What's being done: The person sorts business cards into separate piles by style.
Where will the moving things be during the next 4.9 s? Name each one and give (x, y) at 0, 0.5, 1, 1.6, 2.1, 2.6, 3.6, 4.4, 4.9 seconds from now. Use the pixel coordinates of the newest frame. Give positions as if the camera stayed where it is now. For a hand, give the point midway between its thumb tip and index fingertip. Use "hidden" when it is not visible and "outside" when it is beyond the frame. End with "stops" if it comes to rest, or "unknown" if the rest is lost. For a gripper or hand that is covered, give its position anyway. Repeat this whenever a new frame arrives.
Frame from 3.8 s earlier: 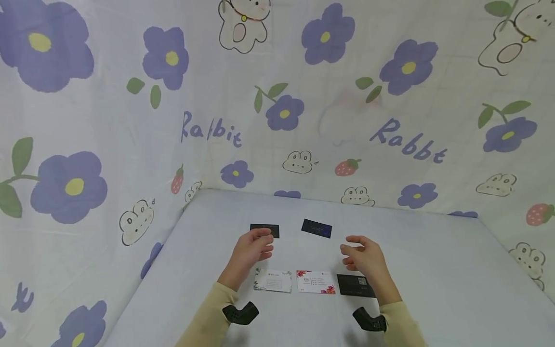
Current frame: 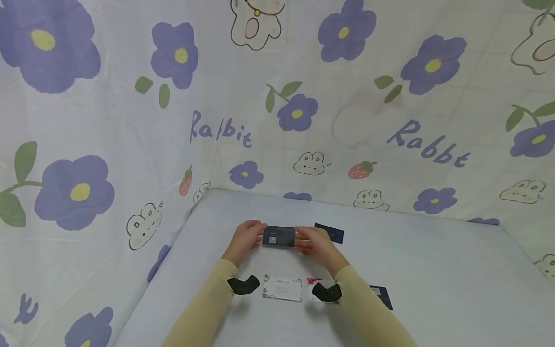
dark business card with QR code: (279, 236) (303, 248) (338, 261) (344, 262) (347, 265) (368, 279) (379, 294) stops
left hand: (268, 219) (287, 226) (317, 235) (319, 238) (323, 242) (343, 256) (356, 268) (300, 228) (284, 224)
right hand: (300, 223) (323, 235) (354, 245) (359, 246) (361, 247) (378, 257) (385, 270) (383, 245) (381, 241)

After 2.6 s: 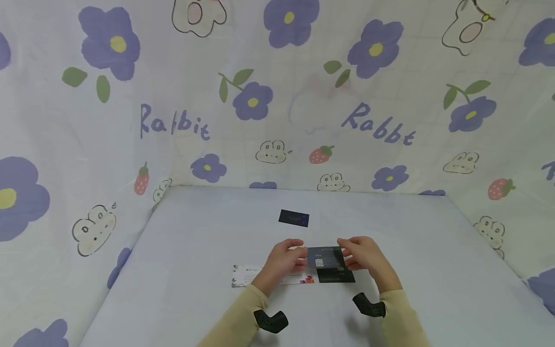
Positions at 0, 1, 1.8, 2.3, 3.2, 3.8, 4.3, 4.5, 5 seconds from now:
dark business card with QR code: (326, 257) (337, 270) stops
left hand: (307, 239) (319, 250) (264, 217) (248, 215) (249, 216) (250, 217) (261, 212) (271, 208) (281, 202)
right hand: (339, 237) (347, 248) (343, 225) (341, 221) (342, 222) (343, 223) (329, 215) (325, 208) (317, 205)

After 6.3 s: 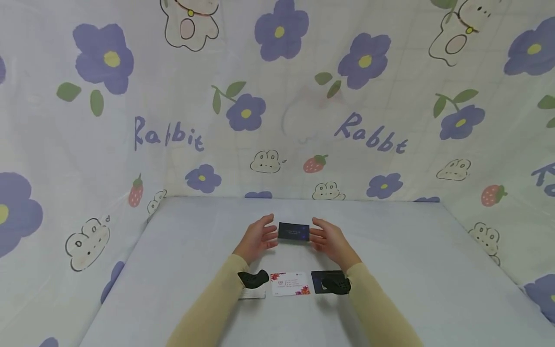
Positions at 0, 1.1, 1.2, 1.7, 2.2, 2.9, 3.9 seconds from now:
black and blue business card: (294, 232) (322, 254) (323, 255) (326, 258) (328, 267) (332, 277) (332, 279)
left hand: (278, 212) (297, 234) (296, 236) (300, 239) (304, 246) (308, 253) (308, 256)
right hand: (315, 216) (339, 234) (340, 234) (342, 236) (341, 243) (341, 250) (343, 250)

